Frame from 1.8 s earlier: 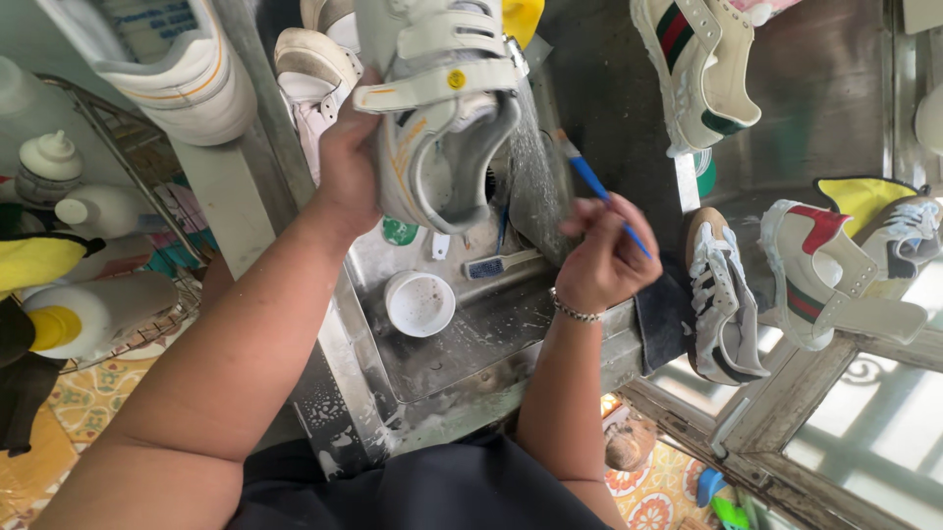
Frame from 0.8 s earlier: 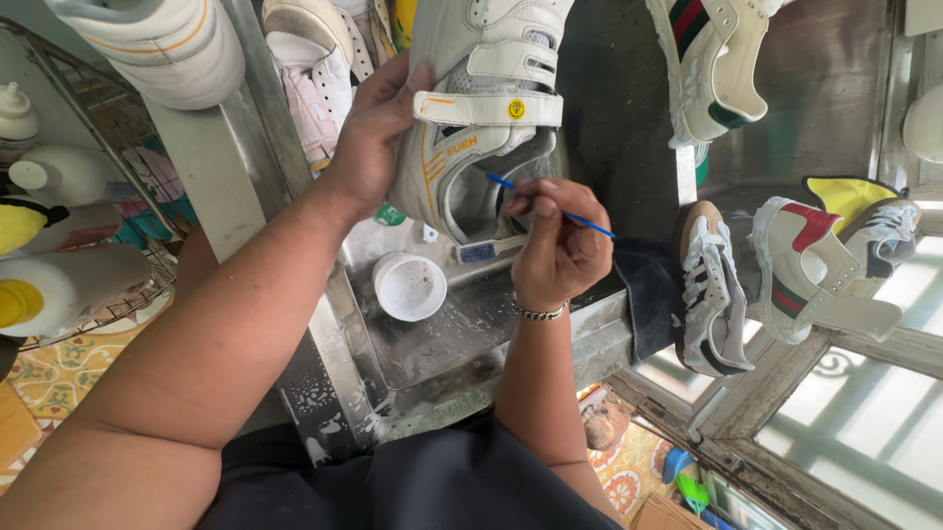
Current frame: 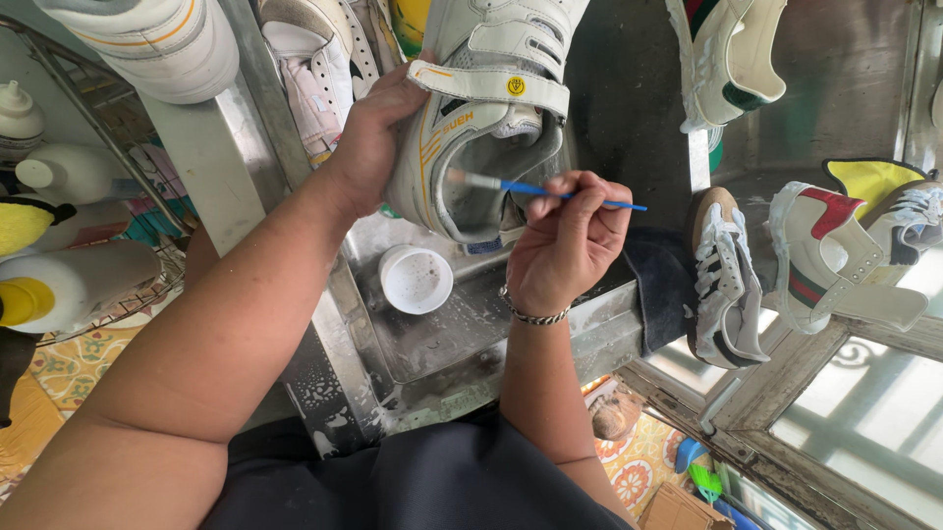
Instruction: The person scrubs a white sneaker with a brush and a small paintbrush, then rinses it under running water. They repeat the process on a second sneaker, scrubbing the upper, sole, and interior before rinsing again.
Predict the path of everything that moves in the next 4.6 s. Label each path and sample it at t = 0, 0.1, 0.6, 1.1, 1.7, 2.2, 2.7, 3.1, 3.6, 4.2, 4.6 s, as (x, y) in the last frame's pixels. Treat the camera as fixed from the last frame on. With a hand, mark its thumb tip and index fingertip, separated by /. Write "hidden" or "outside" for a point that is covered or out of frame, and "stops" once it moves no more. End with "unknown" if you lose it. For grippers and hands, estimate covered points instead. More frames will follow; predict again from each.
white velcro-strap sneaker with orange trim: (483, 103) (482, 99) (485, 101) (480, 84) (482, 93) (476, 86) (482, 101) (474, 97) (482, 98) (441, 65) (425, 56)
small blue paintbrush: (545, 191) (543, 204) (530, 214) (580, 203) (543, 217) (611, 215) (555, 209) (562, 216) (561, 205) (621, 206) (610, 190)
left hand: (421, 77)/(462, 59) (421, 77)/(461, 60) (420, 84)/(459, 59) (410, 69)/(468, 74) (414, 81)/(454, 55) (413, 67)/(464, 61) (411, 77)/(458, 60) (405, 71)/(447, 51) (420, 64)/(474, 85) (381, 45)/(457, 92) (363, 41)/(451, 84)
right hand: (596, 195)/(590, 184) (593, 197)/(588, 187) (538, 201)/(542, 197) (611, 234)/(615, 227) (559, 206)/(562, 202) (646, 230)/(648, 223) (567, 210)/(569, 205) (580, 212)/(590, 206) (581, 218)/(589, 211) (668, 237)/(656, 223) (653, 206)/(642, 195)

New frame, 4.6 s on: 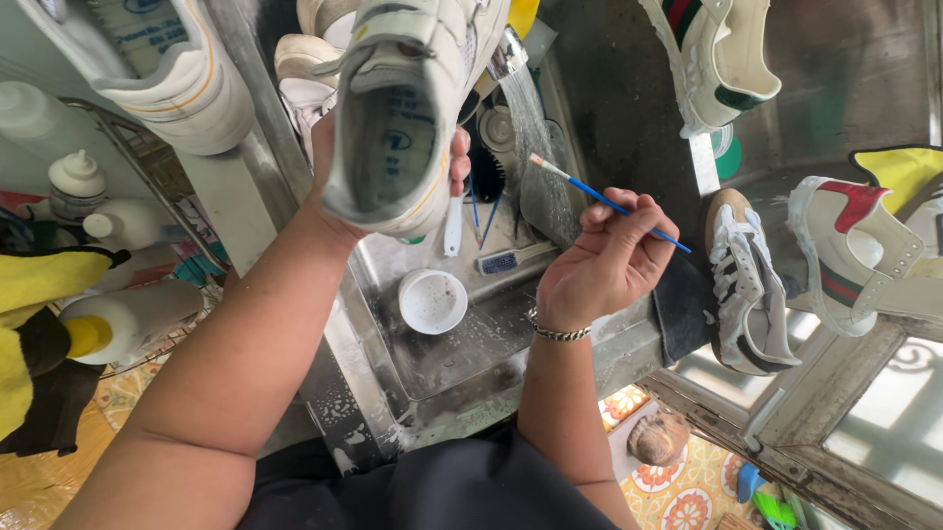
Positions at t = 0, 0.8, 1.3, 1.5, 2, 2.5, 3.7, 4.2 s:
white velcro-strap sneaker with orange trim: (410, 96) (471, 122) (516, 159) (565, 169) (556, 140) (565, 151) stops
small blue paintbrush: (610, 203) (616, 205) hidden hidden hidden (543, 104) hidden hidden
left hand: (358, 87)/(442, 117) (413, 101)/(466, 112) (472, 145)/(494, 172) (487, 152)/(501, 176) (523, 101)/(532, 95) (507, 102)/(513, 69) (502, 109)/(511, 114) (465, 144)/(481, 150)
right hand: (654, 216)/(642, 206) (614, 182)/(602, 169) (547, 191)/(536, 198) (601, 192)/(591, 189) (577, 147)/(584, 149) (536, 108)/(535, 91) (510, 108)/(535, 92) (489, 130)/(506, 119)

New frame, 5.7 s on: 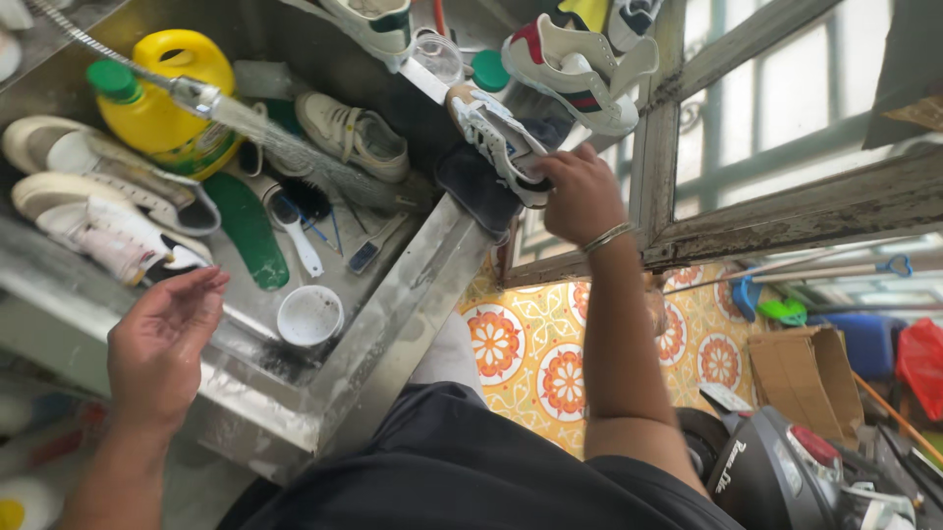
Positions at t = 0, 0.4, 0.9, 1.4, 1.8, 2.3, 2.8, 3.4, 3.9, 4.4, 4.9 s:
white Adidas sneaker with black stripes and tan toe: (501, 143) (469, 173) (196, 381) (195, 393) (198, 377) (199, 370) (206, 368) (194, 345) (192, 351) (178, 359) (176, 361)
white scrub brush with dark bristles: (292, 228) (292, 228) (292, 228) (292, 228) (292, 228) (292, 228) (292, 228) (316, 208) (297, 162) (279, 132) (279, 116)
left hand: (215, 297)/(215, 272) (198, 407)/(194, 378) (207, 487)/(168, 508) (201, 487)/(128, 512) (207, 495)/(192, 508) (236, 455)/(233, 438) (209, 406)/(199, 390) (198, 361)/(180, 327) (200, 348)/(187, 316) (190, 345)/(174, 313) (188, 354)/(168, 323)
right hand: (552, 192)/(530, 173) (495, 273)/(488, 252) (245, 510)/(221, 501) (208, 448)/(184, 415) (215, 438)/(225, 427) (196, 437)/(192, 427) (267, 269)/(257, 260) (309, 231)/(327, 208) (294, 189)/(298, 180) (287, 166)/(282, 136) (282, 144)/(286, 111)

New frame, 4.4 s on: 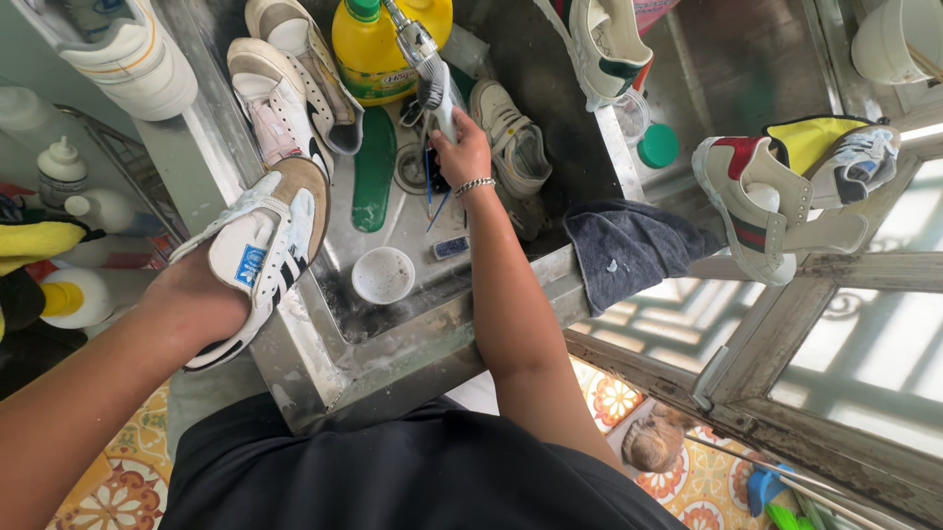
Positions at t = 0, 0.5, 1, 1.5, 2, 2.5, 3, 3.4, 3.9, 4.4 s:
white Adidas sneaker with black stripes and tan toe: (258, 258) (254, 257) (255, 258) (255, 255) (255, 255) (253, 252) (252, 266) (253, 270) (280, 285) (322, 285)
white scrub brush with dark bristles: (441, 100) (452, 86) (453, 80) (448, 91) (446, 103) (448, 105) (438, 105) (497, 98) (403, 261) (418, 337)
left hand: (277, 256)/(278, 218) (269, 260)/(267, 222) (264, 262)/(255, 217) (247, 272)/(248, 218) (257, 265)/(255, 219) (264, 257)/(256, 215) (265, 267)/(259, 224) (251, 286)/(262, 243) (290, 293)/(290, 253) (327, 322)/(317, 265)
right hand: (433, 135)/(443, 106) (441, 115)/(461, 87) (436, 110)/(462, 82) (445, 107)/(445, 90) (456, 105)/(443, 116) (459, 108)/(446, 120) (449, 104)/(435, 110) (476, 140)/(496, 99) (418, 256)/(424, 224) (440, 311)/(449, 280)

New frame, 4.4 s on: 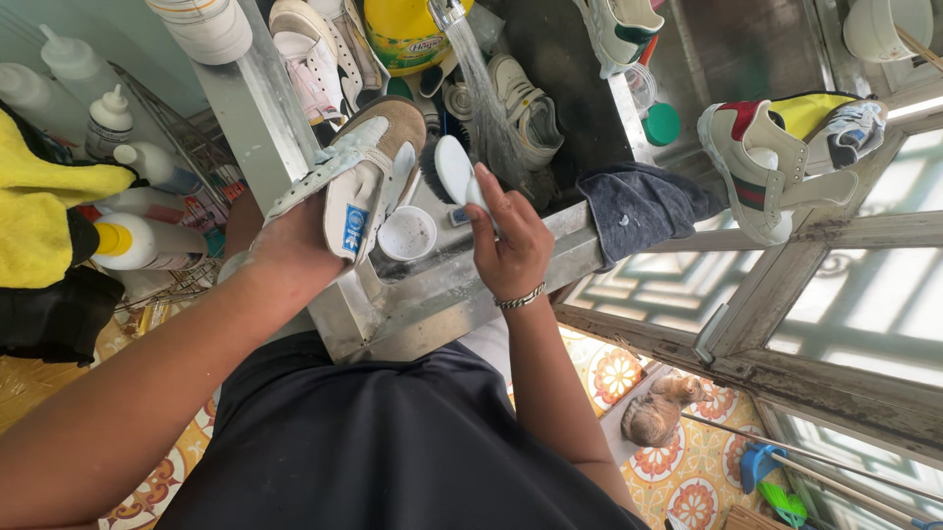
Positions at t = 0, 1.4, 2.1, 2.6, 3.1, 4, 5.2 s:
white Adidas sneaker with black stripes and tan toe: (358, 188) (397, 178) (396, 163) (387, 154) (374, 158) (318, 203) (315, 202)
white scrub brush with dark bristles: (466, 185) (469, 214) (459, 231) (453, 246) (448, 255) (495, 143) (484, 89)
left hand: (361, 224)/(354, 170) (394, 226)/(387, 179) (402, 219)/(390, 167) (408, 210)/(399, 164) (406, 215)/(406, 178) (341, 210)/(336, 175) (336, 200)/(323, 181)
right hand: (472, 202)/(485, 167) (470, 236)/(489, 205) (459, 251)/(478, 218) (452, 264)/(470, 230) (450, 270)/(463, 236) (495, 163)/(499, 147) (497, 91)/(482, 98)

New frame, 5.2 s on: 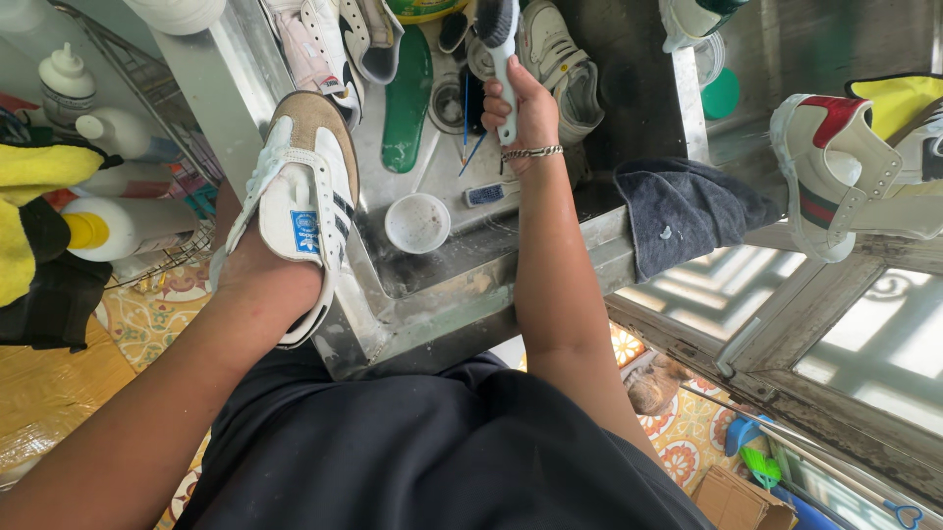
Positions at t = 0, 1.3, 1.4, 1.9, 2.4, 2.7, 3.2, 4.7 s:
white Adidas sneaker with black stripes and tan toe: (295, 209) (317, 202) (321, 196) (335, 207) (332, 202) (338, 206) (312, 193) (332, 165)
white scrub brush with dark bristles: (502, 56) (389, 265) (392, 280) (439, 313) (408, 353) (401, 305) (439, 325) (481, 301)
left hand: (319, 209)/(304, 179) (351, 261)/(327, 208) (352, 260)/(326, 208) (354, 269)/(343, 225) (355, 280)/(343, 222) (361, 263)/(356, 223) (353, 243)/(344, 206) (374, 171)/(380, 158)
right hand: (519, 60)/(500, 68) (410, 289)/(411, 251) (408, 303)/(406, 267) (446, 329)/(454, 295) (425, 368)/(427, 331) (418, 335)/(429, 304) (435, 345)/(452, 318) (486, 324)/(512, 297)

